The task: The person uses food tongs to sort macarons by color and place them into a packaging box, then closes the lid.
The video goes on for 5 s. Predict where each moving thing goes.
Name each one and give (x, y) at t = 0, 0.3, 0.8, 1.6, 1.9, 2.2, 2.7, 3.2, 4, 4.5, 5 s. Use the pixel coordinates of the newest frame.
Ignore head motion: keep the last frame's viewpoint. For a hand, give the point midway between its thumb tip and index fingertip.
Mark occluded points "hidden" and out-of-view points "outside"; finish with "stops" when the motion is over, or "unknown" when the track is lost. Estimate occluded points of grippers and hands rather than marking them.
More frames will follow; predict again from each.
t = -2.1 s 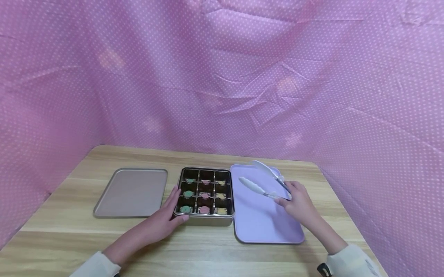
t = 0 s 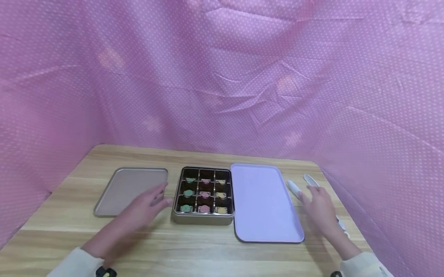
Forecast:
square metal box lid: (133, 191) (133, 191) (133, 191) (133, 192) (133, 192) (133, 192) (130, 194) (125, 194) (125, 190) (155, 190) (189, 189)
left hand: (166, 187) (137, 175) (117, 166) (114, 169) (116, 169) (116, 169) (111, 171) (103, 172) (101, 168) (127, 165) (162, 161)
right hand: (299, 190) (253, 194) (184, 206) (150, 212) (149, 212) (148, 211) (148, 210) (150, 206) (156, 199) (184, 204) (217, 206)

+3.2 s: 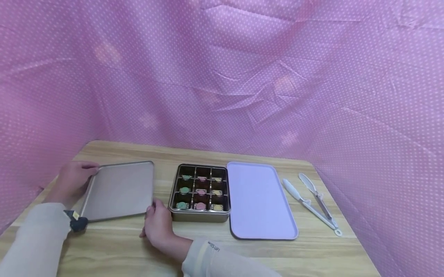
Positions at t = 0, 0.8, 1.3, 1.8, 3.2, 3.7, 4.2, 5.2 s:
square metal box lid: (121, 190) (121, 186) (151, 186) (185, 186) (213, 174) (214, 173) (217, 165) (211, 173)
left hand: (98, 168) (97, 163) (123, 160) (158, 157) (184, 146) (185, 145) (185, 139) (177, 179)
right hand: (146, 202) (152, 195) (180, 201) (213, 203) (238, 191) (239, 191) (245, 183) (238, 160)

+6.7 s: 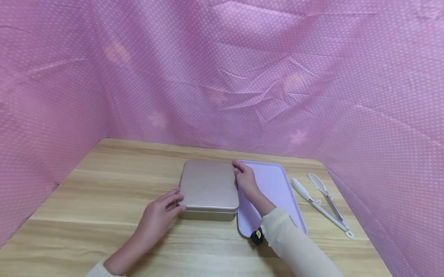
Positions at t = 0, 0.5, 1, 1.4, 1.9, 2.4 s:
left hand: (182, 201) (180, 192) (180, 188) (196, 169) (201, 175) unknown
right hand: (231, 165) (228, 166) (229, 165) (216, 176) unknown

